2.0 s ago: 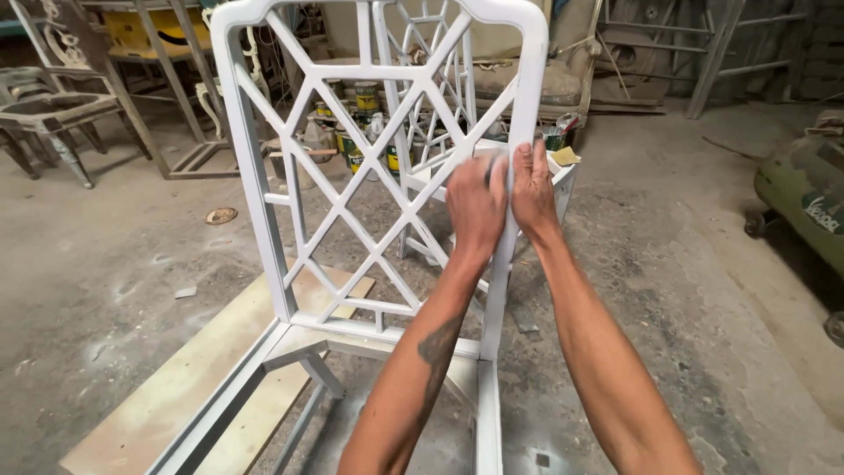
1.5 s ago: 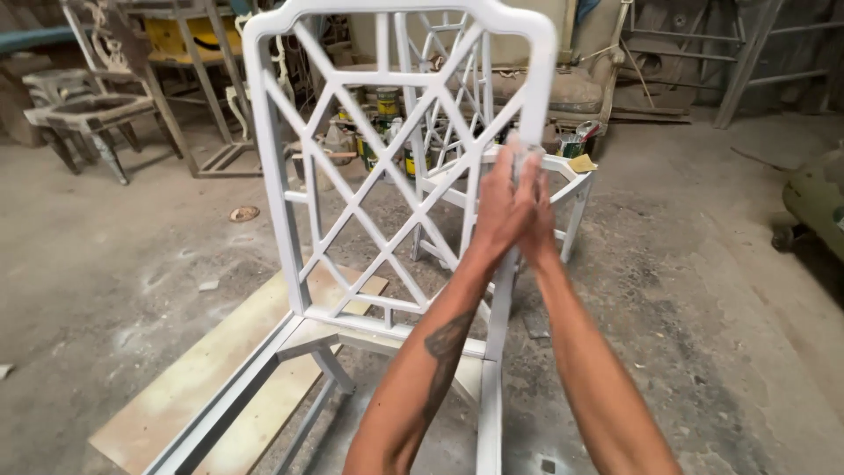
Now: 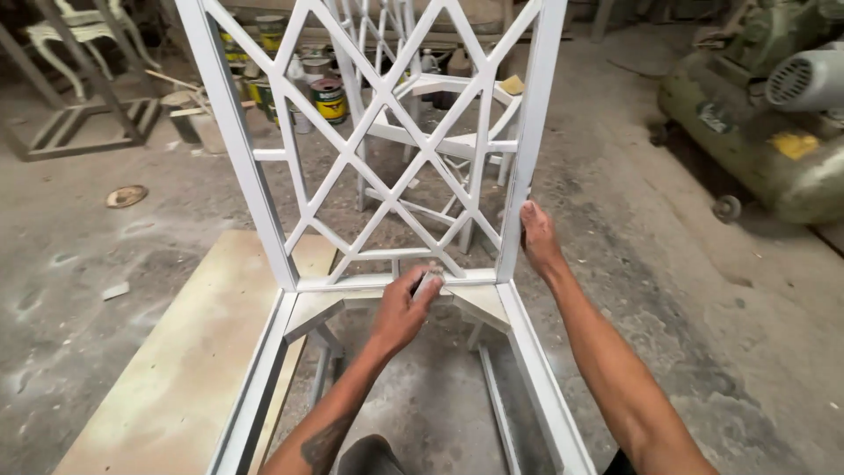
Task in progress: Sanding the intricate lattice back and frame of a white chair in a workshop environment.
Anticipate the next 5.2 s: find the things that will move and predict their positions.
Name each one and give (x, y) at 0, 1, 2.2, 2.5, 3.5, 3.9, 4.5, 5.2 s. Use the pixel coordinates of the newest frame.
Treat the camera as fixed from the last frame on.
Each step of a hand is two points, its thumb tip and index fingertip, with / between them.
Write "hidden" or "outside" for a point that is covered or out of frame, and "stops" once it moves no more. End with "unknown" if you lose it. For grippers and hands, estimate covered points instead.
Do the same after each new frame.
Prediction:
folded gray sandpaper: (427, 281) (470, 275) (517, 160) (510, 149) (490, 156) (498, 171) (505, 157) (505, 173)
left hand: (438, 278)/(443, 271) (465, 261)/(481, 248) (294, 249)/(263, 231) (317, 293)/(275, 284) (304, 291)/(273, 285) stops
right hand: (527, 199)/(508, 213) (467, 296)/(464, 277) (492, 183)/(508, 150) (488, 167)/(505, 134) (483, 181)/(485, 147) (485, 194)/(491, 162) (493, 179)/(505, 143) (484, 192)/(500, 162)

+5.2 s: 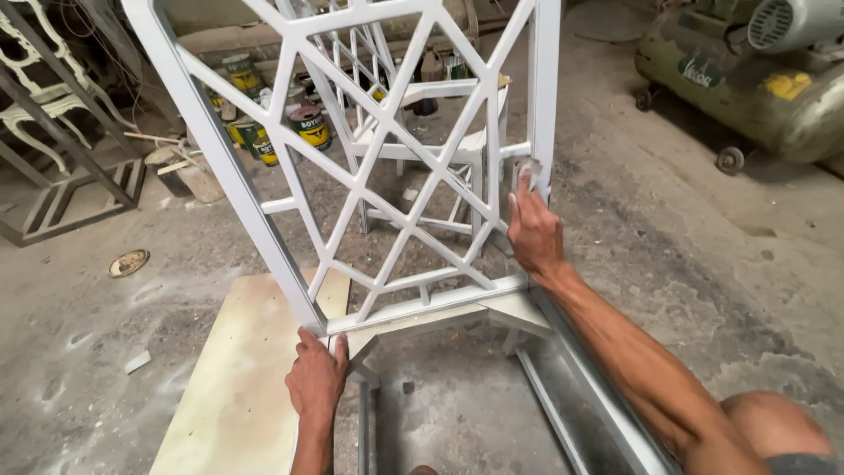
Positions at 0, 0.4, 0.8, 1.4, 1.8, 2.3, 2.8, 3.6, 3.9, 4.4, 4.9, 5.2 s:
folded gray sandpaper: (529, 172) (528, 154) (529, 146) (518, 174) (524, 167) (515, 170) (526, 173) (530, 162) (529, 163) (536, 183) (536, 182) (527, 181)
right hand: (509, 195)/(522, 162) (508, 186)/(520, 157) (512, 184)/(526, 151) (509, 201)/(515, 169) (505, 195)/(519, 161) (522, 186)/(528, 161) (524, 172)/(527, 174) (527, 156)/(529, 164) (525, 161)/(527, 169) (528, 176)/(529, 182) (528, 177)/(530, 183) (528, 181)/(527, 190)

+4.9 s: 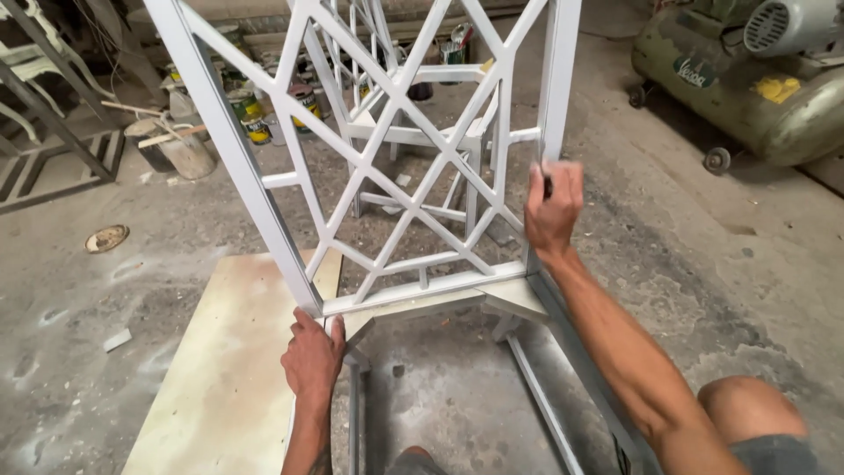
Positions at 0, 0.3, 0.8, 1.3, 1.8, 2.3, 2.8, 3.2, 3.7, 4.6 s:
folded gray sandpaper: (545, 174) (534, 173) (530, 136) (513, 113) (513, 64) (508, 70) (513, 77) (499, 62) (474, 90) outside
right hand: (537, 168)/(538, 175) (536, 173)/(534, 182) (509, 157)/(526, 124) (490, 136)/(509, 97) (494, 94)/(511, 50) (496, 98)/(517, 57) (500, 103)/(515, 59) (508, 95)/(496, 57) (503, 112)/(461, 88) (542, 46)/(520, 11)

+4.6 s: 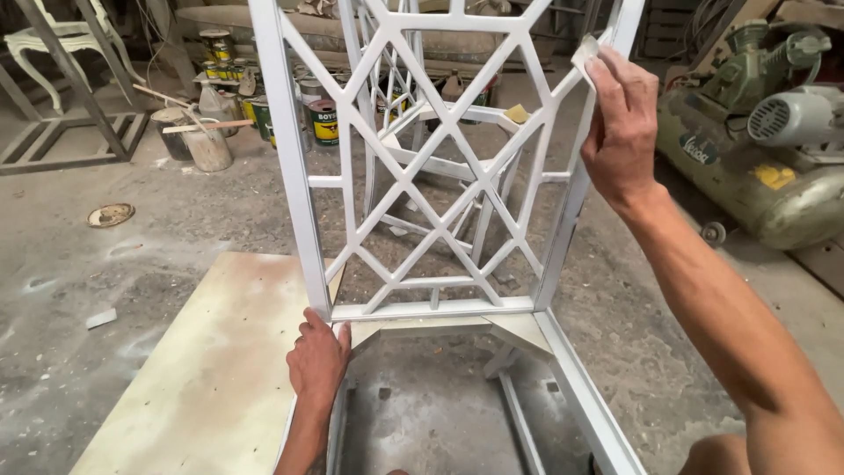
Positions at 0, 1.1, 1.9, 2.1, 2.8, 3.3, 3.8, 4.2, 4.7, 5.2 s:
folded gray sandpaper: (588, 57) (560, 143) (554, 103) (547, 96) (530, 81) (531, 90) (477, 93) (484, 94) (500, 74) (462, 108)
right hand: (593, 99)/(582, 66) (583, 163)/(565, 146) (535, 101)/(552, 103) (532, 95)/(556, 95) (519, 73)/(543, 74) (540, 86)/(540, 79) (498, 126)/(465, 91) (502, 130)/(469, 90) (505, 126)/(469, 83) (477, 143)/(445, 106)

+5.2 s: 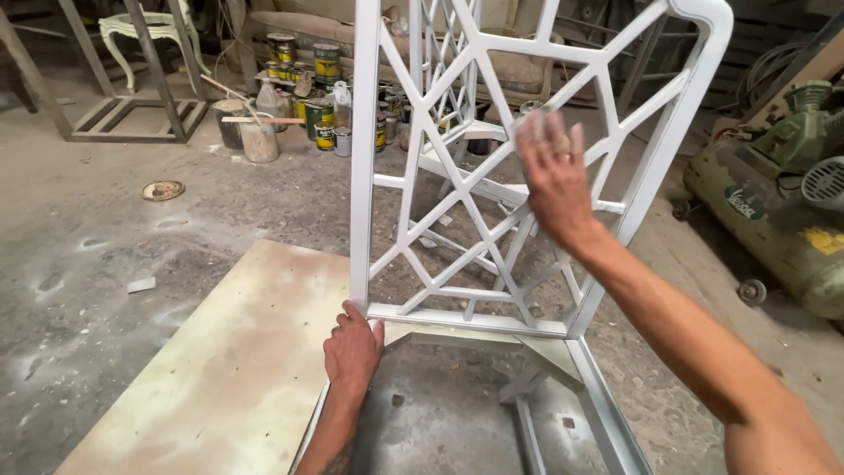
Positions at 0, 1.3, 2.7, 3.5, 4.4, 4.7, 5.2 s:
folded gray sandpaper: (534, 127) (532, 127) (544, 150) (492, 95) (488, 243) (522, 154) (511, 106)
left hand: (381, 321)/(345, 305) (382, 322)/(346, 305) (382, 322)/(346, 304) (382, 321)/(347, 305) (489, 239)/(477, 224) (553, 153)/(519, 150) (552, 105)/(515, 124)
right hand: (542, 162)/(519, 123) (529, 157)/(515, 130) (550, 174)/(535, 156) (516, 134)/(492, 97) (637, 221)/(652, 210) (646, 167)/(672, 169) (652, 175)/(673, 174)

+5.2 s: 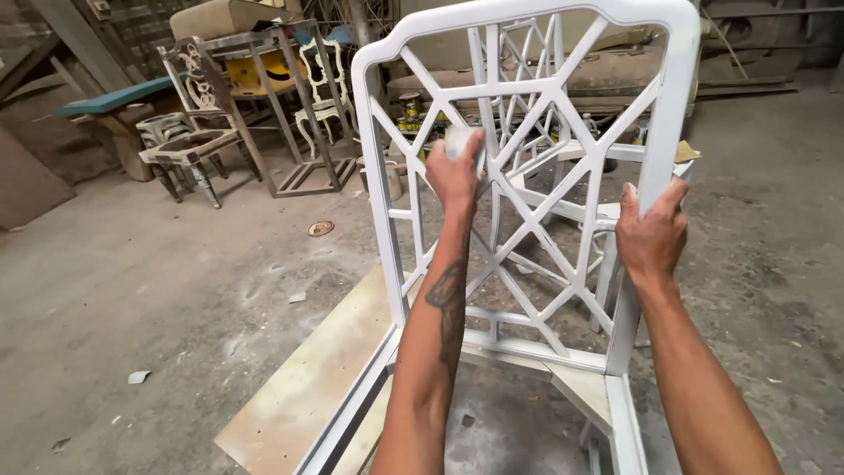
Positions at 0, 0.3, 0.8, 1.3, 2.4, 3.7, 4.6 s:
folded gray sandpaper: (462, 144) (462, 149) (445, 122) (442, 126) (468, 155) (509, 184) (522, 208)
left hand: (497, 137)/(474, 157) (482, 129)/(472, 147) (463, 107)/(460, 123) (462, 116)/(459, 133) (499, 154)/(479, 166) (527, 188)/(508, 182) (547, 204)/(519, 201)

